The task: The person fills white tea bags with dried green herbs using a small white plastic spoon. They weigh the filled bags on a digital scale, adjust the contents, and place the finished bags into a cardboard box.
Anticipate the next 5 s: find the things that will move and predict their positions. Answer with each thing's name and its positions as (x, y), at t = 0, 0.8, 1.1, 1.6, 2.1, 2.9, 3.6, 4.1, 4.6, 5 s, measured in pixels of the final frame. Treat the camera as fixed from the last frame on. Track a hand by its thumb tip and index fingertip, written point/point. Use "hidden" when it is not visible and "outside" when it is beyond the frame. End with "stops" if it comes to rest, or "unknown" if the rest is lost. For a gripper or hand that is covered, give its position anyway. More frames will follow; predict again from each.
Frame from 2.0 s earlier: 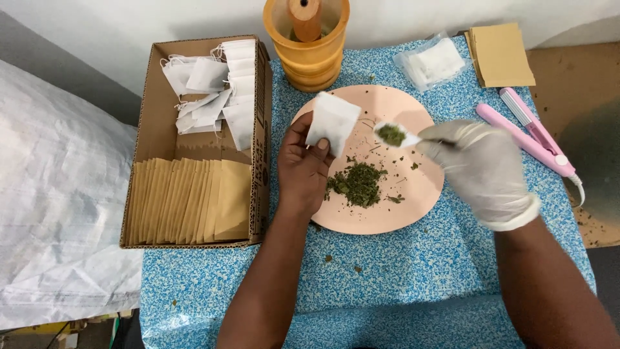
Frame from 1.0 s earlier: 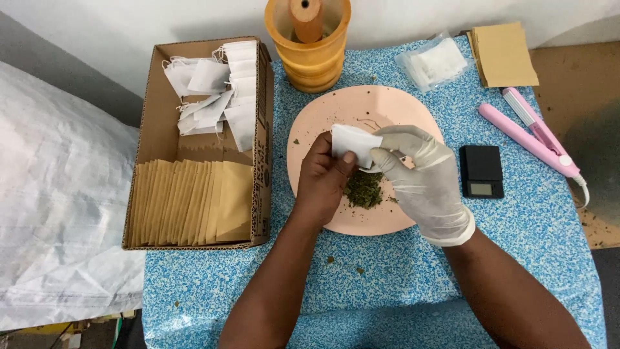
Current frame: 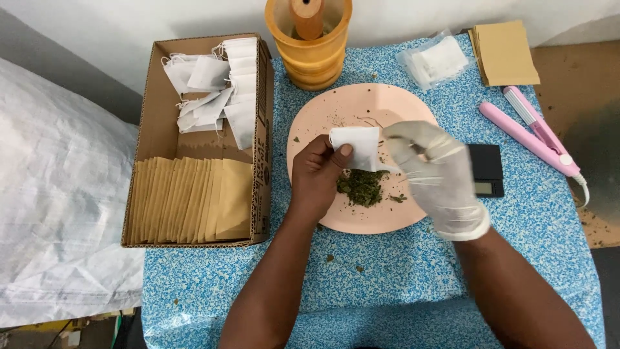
white tea bag: (356, 147) (345, 143) (347, 144) (345, 147) (346, 146) (345, 146) (347, 147) (347, 147) (382, 163) (434, 188)
left hand: (348, 143)/(352, 148) (338, 145)/(340, 142) (341, 147)/(341, 141) (339, 148)/(339, 139) (341, 148)/(339, 139) (338, 148)/(338, 140) (339, 149)/(340, 140) (341, 149)/(342, 141) (377, 163)/(378, 154) (434, 190)/(430, 179)
right hand: (382, 141)/(382, 134) (519, 180)/(509, 163) (529, 187)/(510, 175) (531, 188)/(509, 178) (522, 182)/(526, 158) (476, 195)/(500, 151) (530, 175)/(529, 148) (515, 178)/(514, 154) (524, 179)/(541, 156) (455, 212)/(468, 174)

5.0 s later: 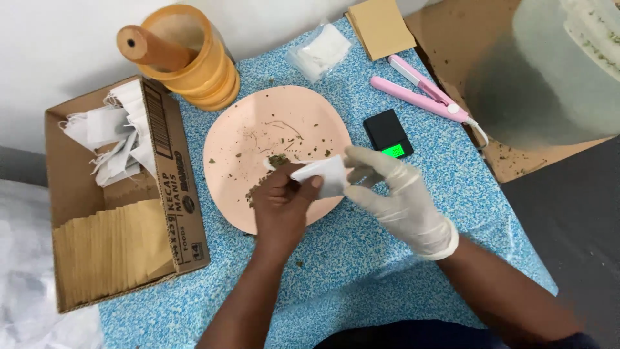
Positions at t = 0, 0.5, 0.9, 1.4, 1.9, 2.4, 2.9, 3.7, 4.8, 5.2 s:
white tea bag: (324, 175) (340, 180) (385, 140) (385, 123) stops
left hand: (318, 178)/(315, 168) (311, 186)/(314, 177) (257, 221)/(259, 209) (247, 249)/(243, 236) (246, 248)/(243, 236) (246, 246)/(243, 235) (246, 242)/(242, 232) (228, 190)/(226, 179) stops
right hand: (342, 192)/(343, 155) (349, 190)/(351, 166) (390, 147)/(396, 124) (397, 129)/(395, 101) (398, 128)/(399, 104) (426, 106)/(421, 96) (424, 107)/(415, 97) (418, 107)/(414, 99) (404, 114)/(408, 102) (396, 120)/(403, 104)

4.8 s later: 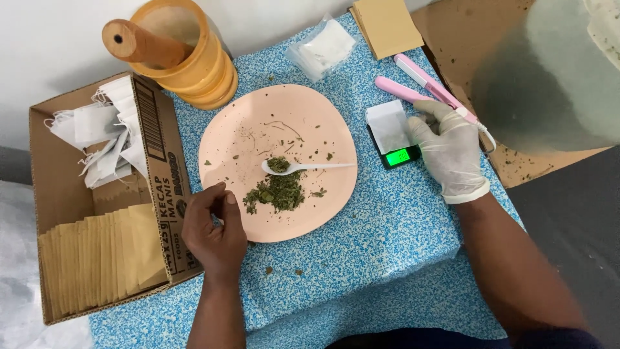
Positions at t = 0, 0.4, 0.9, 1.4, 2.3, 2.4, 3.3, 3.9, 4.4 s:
white tea bag: (389, 126) (389, 127) (395, 120) (372, 142) (316, 132) stops
left hand: (225, 198)/(225, 189) (224, 198)/(223, 188) (233, 198)/(229, 188) (353, 167)/(321, 118) (305, 146)/(284, 123) stops
right hand: (410, 116)/(414, 103) (401, 122)/(408, 105) (414, 118)/(415, 101) (384, 152)/(396, 122) (415, 132)/(409, 112) (415, 133)/(409, 114) (413, 134)/(409, 117) (399, 145)/(388, 112) (396, 142)/(388, 118)

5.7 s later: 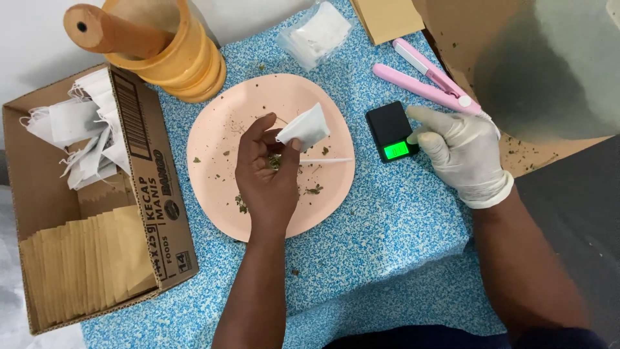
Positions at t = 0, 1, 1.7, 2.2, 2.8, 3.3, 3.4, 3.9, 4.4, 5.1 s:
white tea bag: (305, 127) (308, 128) (357, 146) (399, 102) (397, 105) (399, 105) (399, 104) (358, 148) (338, 138) (335, 138)
left hand: (296, 143)/(271, 119) (298, 144)/(276, 119) (348, 160)/(330, 132) (323, 152)/(301, 122) (323, 152)/(302, 122) (322, 151)/(304, 122) (324, 151)/(304, 122) (342, 161)/(317, 127) (325, 152)/(295, 120) (322, 151)/(292, 119)
right hand: (416, 137)/(410, 112) (435, 136)/(423, 107) (370, 162)/(368, 128) (408, 123)/(413, 86) (409, 123)/(413, 87) (410, 124)/(415, 85) (412, 122)/(411, 82) (371, 160)/(370, 123) (397, 135)/(386, 101) (392, 134)/(385, 102)

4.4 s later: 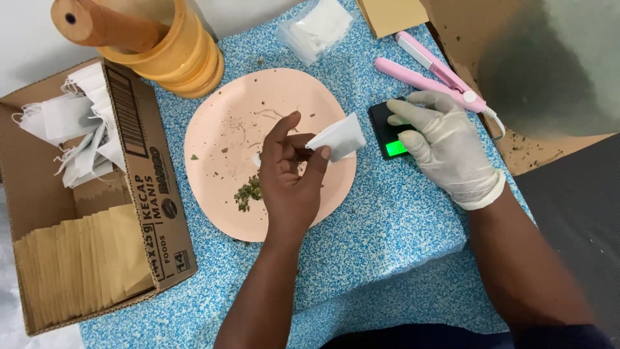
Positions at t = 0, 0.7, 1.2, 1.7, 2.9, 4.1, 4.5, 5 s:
white tea bag: (339, 136) (336, 136) (336, 134) (336, 136) (340, 138) (396, 101) (392, 107) (392, 108)
right hand: (399, 133)/(388, 97) (395, 131)/(387, 98) (397, 137)/(388, 100) (433, 131)/(417, 101) (428, 136)/(420, 100) (412, 120)/(415, 83) (405, 124)/(408, 90) (409, 120)/(413, 91)

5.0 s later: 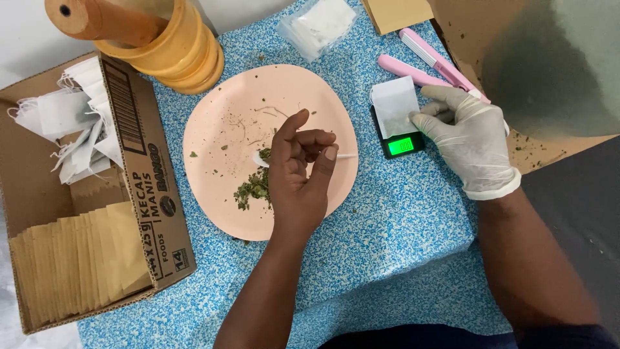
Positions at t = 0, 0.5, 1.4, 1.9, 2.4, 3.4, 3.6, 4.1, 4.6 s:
white tea bag: (396, 107) (397, 107) (397, 107) (397, 107) (397, 107) (398, 105) (401, 102) (349, 140) (234, 138)
left hand: (330, 150)/(305, 115) (328, 150)/(305, 116) (327, 150)/(305, 116) (328, 150)/(305, 116) (328, 150)/(306, 117) (325, 151)/(306, 118) (326, 152)/(311, 120) (341, 160)/(329, 130) (221, 146)/(219, 137)
right hand: (413, 119)/(418, 89) (434, 98)/(431, 80) (433, 101)/(429, 81) (433, 102)/(428, 81) (432, 103)/(426, 82) (413, 110)/(421, 81) (418, 113)/(429, 79) (373, 159)/(387, 118) (319, 164)/(318, 141)

